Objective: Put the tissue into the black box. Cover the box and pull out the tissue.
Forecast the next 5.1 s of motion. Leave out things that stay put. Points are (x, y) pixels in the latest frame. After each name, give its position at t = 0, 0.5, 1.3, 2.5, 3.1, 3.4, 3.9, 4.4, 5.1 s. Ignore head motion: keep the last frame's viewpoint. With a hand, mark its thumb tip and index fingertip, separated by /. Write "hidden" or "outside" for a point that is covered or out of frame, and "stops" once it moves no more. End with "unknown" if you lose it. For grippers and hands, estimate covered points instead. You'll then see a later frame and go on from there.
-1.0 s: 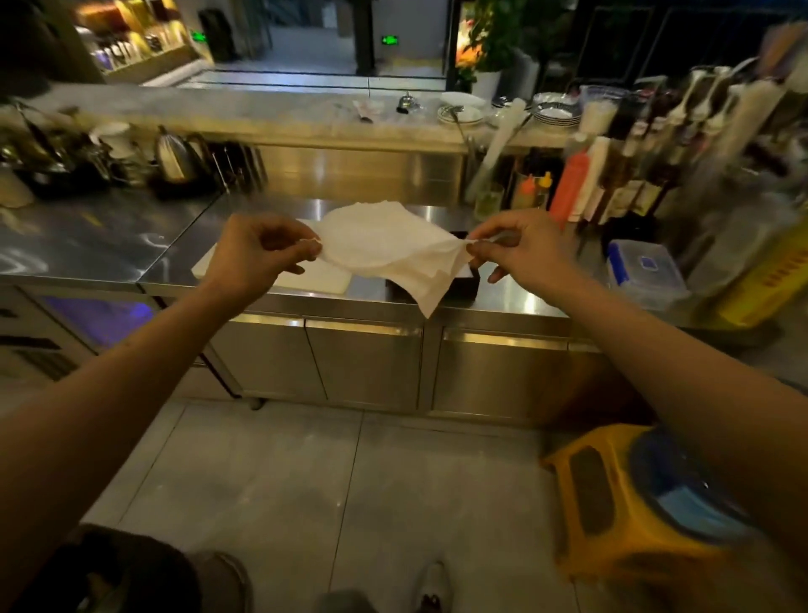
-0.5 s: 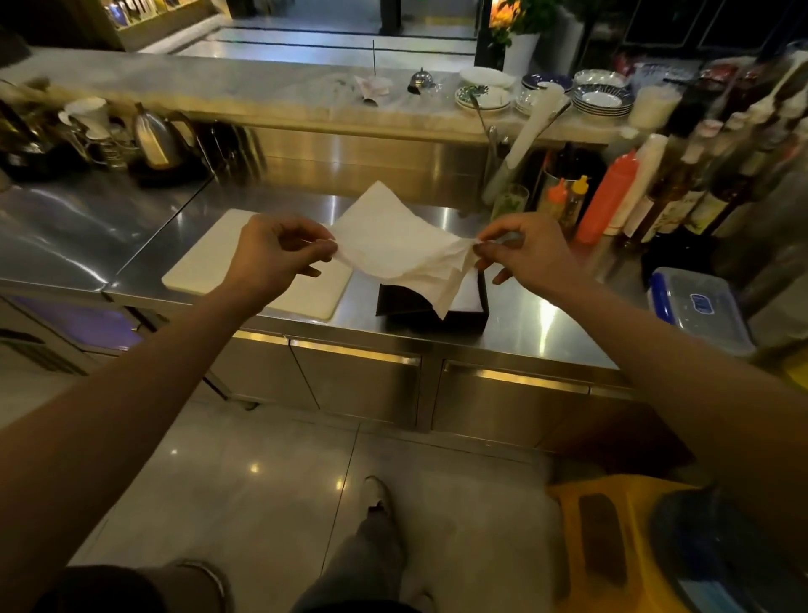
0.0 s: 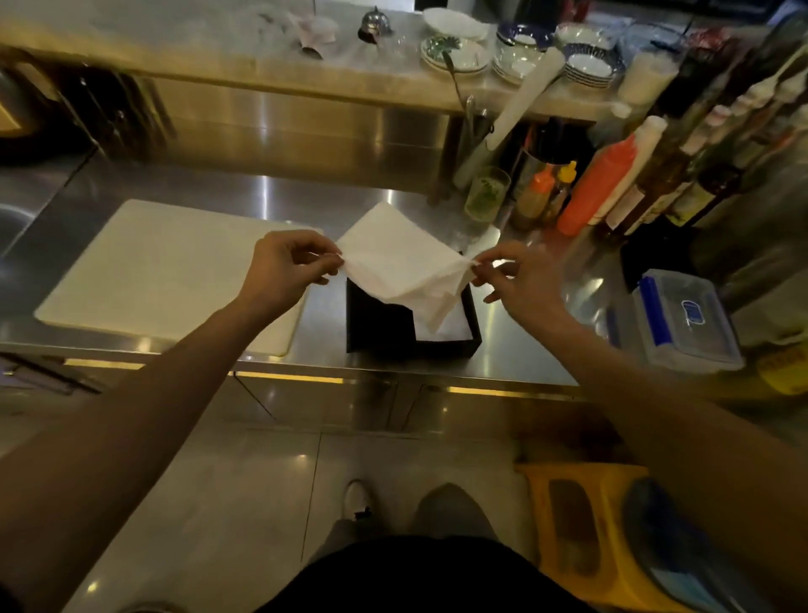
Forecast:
white tissue stack: (401, 262) (436, 282) (442, 292) (439, 287) (433, 300) (435, 305) (437, 304) (436, 306) (451, 303)
left hand: (338, 261)/(339, 255) (399, 257)/(398, 255) (413, 263)/(418, 260) (409, 269)/(403, 250) (385, 299)/(370, 277) (388, 302)/(372, 278) (388, 301)/(370, 275) (377, 291)/(354, 267) (429, 283)/(403, 285)
right hand: (479, 267)/(476, 262) (487, 304)/(484, 299) (480, 321)/(476, 315) (458, 299)/(459, 282) (412, 309)/(416, 278) (411, 317)/(414, 283) (412, 301)/(416, 272) (411, 299)/(414, 272) (490, 276)/(463, 296)

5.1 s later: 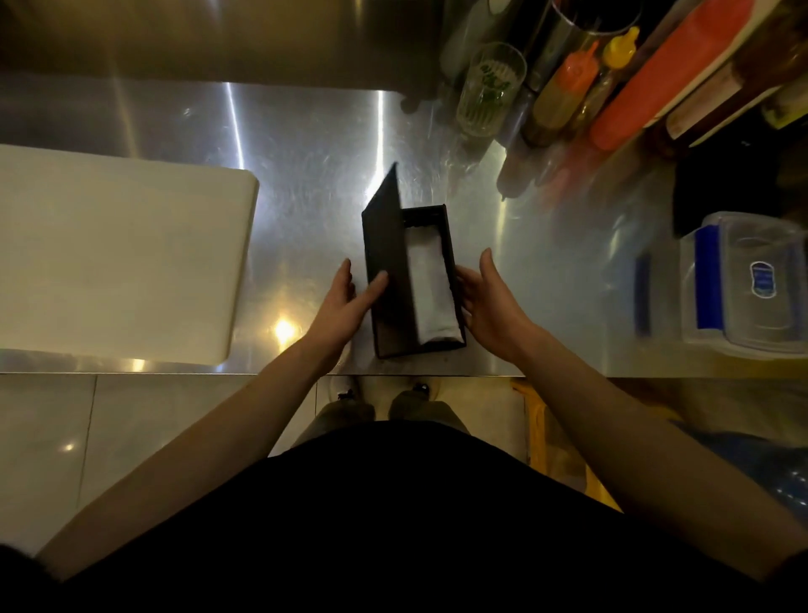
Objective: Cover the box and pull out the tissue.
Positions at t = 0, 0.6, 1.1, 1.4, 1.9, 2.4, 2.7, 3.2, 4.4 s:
white tissue stack: (429, 286) hidden hidden hidden hidden (380, 242) (384, 270) stops
black tissue box: (415, 278) (416, 277) (406, 260) (381, 221) (364, 214) (381, 266) (381, 283) (380, 280) (371, 279)
left hand: (390, 280)/(363, 261) (416, 292)/(379, 257) (393, 272)/(363, 228) (339, 239)/(331, 195) (294, 179)/(311, 184) (344, 280)/(330, 240) (350, 301)/(339, 264) (353, 298)/(343, 270) (351, 298)/(344, 272)
right hand: (482, 253)/(447, 270) (447, 282)/(439, 268) (438, 273)/(434, 242) (434, 238)/(431, 196) (452, 198)/(422, 208) (410, 268)/(421, 237) (414, 302)/(420, 250) (401, 291)/(404, 259) (390, 257)/(390, 263)

